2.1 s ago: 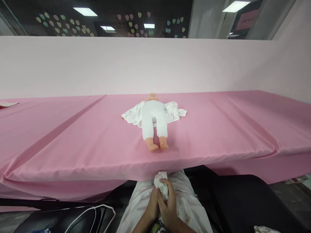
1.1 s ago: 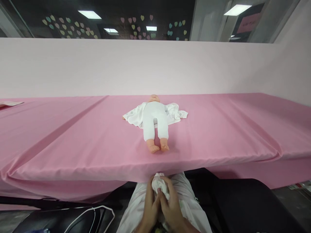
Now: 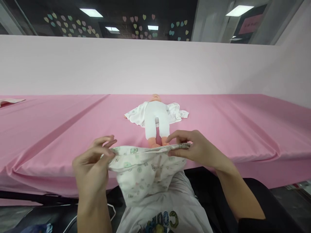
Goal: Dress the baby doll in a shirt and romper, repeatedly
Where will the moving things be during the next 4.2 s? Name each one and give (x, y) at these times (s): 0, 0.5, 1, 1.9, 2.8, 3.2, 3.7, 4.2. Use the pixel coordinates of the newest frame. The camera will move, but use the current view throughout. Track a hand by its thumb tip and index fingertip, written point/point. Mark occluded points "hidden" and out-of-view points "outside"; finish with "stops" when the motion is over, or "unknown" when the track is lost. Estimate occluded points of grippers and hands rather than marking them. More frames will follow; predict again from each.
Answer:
white patterned baby romper pants: (148, 170) (163, 163) (161, 169) (163, 193) (159, 191) (162, 190) (170, 190) (165, 190)
left hand: (116, 150)/(115, 155) (148, 157)/(152, 152) (155, 158)/(152, 167) unknown
right hand: (168, 155)/(166, 147) (171, 134)/(176, 137) (169, 166)/(172, 148) (170, 179)/(164, 163) (161, 208)/(157, 186) (169, 174)/(165, 165) (172, 188)/(171, 181) (173, 177)/(170, 168)

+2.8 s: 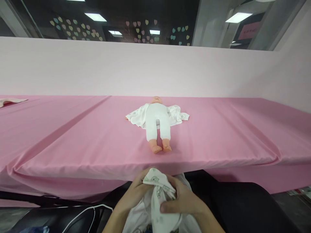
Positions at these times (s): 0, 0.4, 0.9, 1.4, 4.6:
white patterned baby romper pants: (160, 193) (163, 192) (171, 192) (166, 192) (158, 141)
left hand: (158, 182)/(157, 184) (156, 194)/(155, 188) (163, 205)/(167, 189) (160, 188)/(162, 178) (142, 124)/(144, 123)
right hand: (162, 210)/(158, 187) (171, 176)/(166, 167) (174, 190)/(172, 183) (175, 178)/(171, 170) (154, 130)/(148, 122)

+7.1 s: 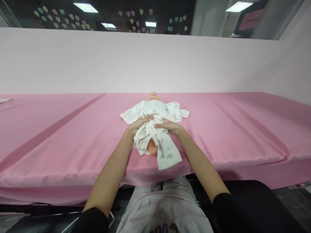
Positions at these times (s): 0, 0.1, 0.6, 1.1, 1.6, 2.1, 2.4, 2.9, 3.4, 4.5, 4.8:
white patterned baby romper pants: (155, 137) (156, 137) (152, 136) (151, 130) (151, 131) (152, 131) (152, 132) (153, 132) (148, 133) (151, 131) (150, 131)
left hand: (155, 118)/(158, 117) (155, 118)/(158, 116) (153, 121)/(156, 118) (152, 116)/(153, 113) (151, 116)/(155, 115) (155, 116)/(158, 116) (157, 122)/(160, 119) (157, 122)/(159, 119) (154, 122)/(156, 116) (157, 121)/(158, 115) (155, 115)/(155, 111)
right hand: (153, 125)/(151, 123) (152, 125)/(151, 122) (152, 126)/(150, 123) (154, 119)/(152, 118) (155, 115)/(151, 117) unknown

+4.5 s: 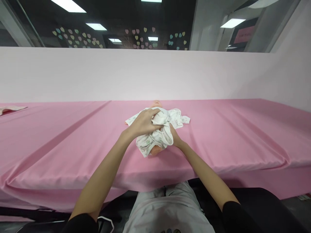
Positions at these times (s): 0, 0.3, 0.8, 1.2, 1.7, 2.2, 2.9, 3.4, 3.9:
white patterned baby romper pants: (155, 135) (154, 136) (156, 135) (159, 138) (164, 135) (160, 136) (161, 142) (160, 141) (160, 139)
left hand: (161, 127)/(162, 121) (160, 121)/(159, 118) (157, 122)/(158, 118) (166, 130)/(165, 119) (163, 126)/(161, 118) (178, 155)/(181, 156) (163, 134)/(163, 129) (164, 128)/(164, 131) (163, 123)/(158, 126)
right hand: (159, 131)/(159, 122) (161, 132)/(159, 123) (163, 130)/(161, 120) (169, 127)/(165, 123) (174, 120)/(172, 120) (168, 125)/(172, 128) (172, 131)/(174, 132) (170, 128)/(178, 127) (165, 119)/(168, 127)

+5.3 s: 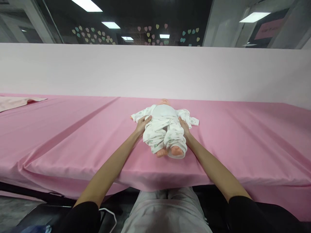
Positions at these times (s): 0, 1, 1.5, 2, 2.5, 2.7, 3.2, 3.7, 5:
right hand: (178, 117)/(181, 124) (179, 112)/(177, 120) (176, 113)/(179, 120) (175, 116)/(176, 119) (173, 116)/(174, 115) (172, 116)/(173, 115) (180, 110)/(182, 109) (185, 116)/(187, 116) (179, 108)/(180, 107)

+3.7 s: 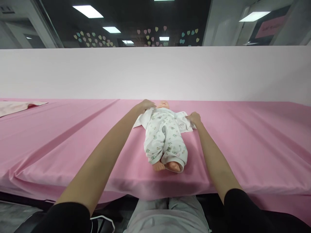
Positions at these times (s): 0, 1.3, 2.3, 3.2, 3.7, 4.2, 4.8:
white long-sleeved baby shirt: (182, 122) (176, 113) (172, 108) (161, 94) (167, 91) (166, 93) (165, 94)
left hand: (156, 109)/(155, 107) (156, 109)/(156, 107) (160, 109)/(163, 105) stops
right hand: (186, 117)/(188, 117) (180, 109)/(180, 108) (178, 114)/(178, 114) (159, 108)/(162, 108) (168, 106)/(162, 104) (166, 107)/(164, 109) (166, 106)/(166, 109)

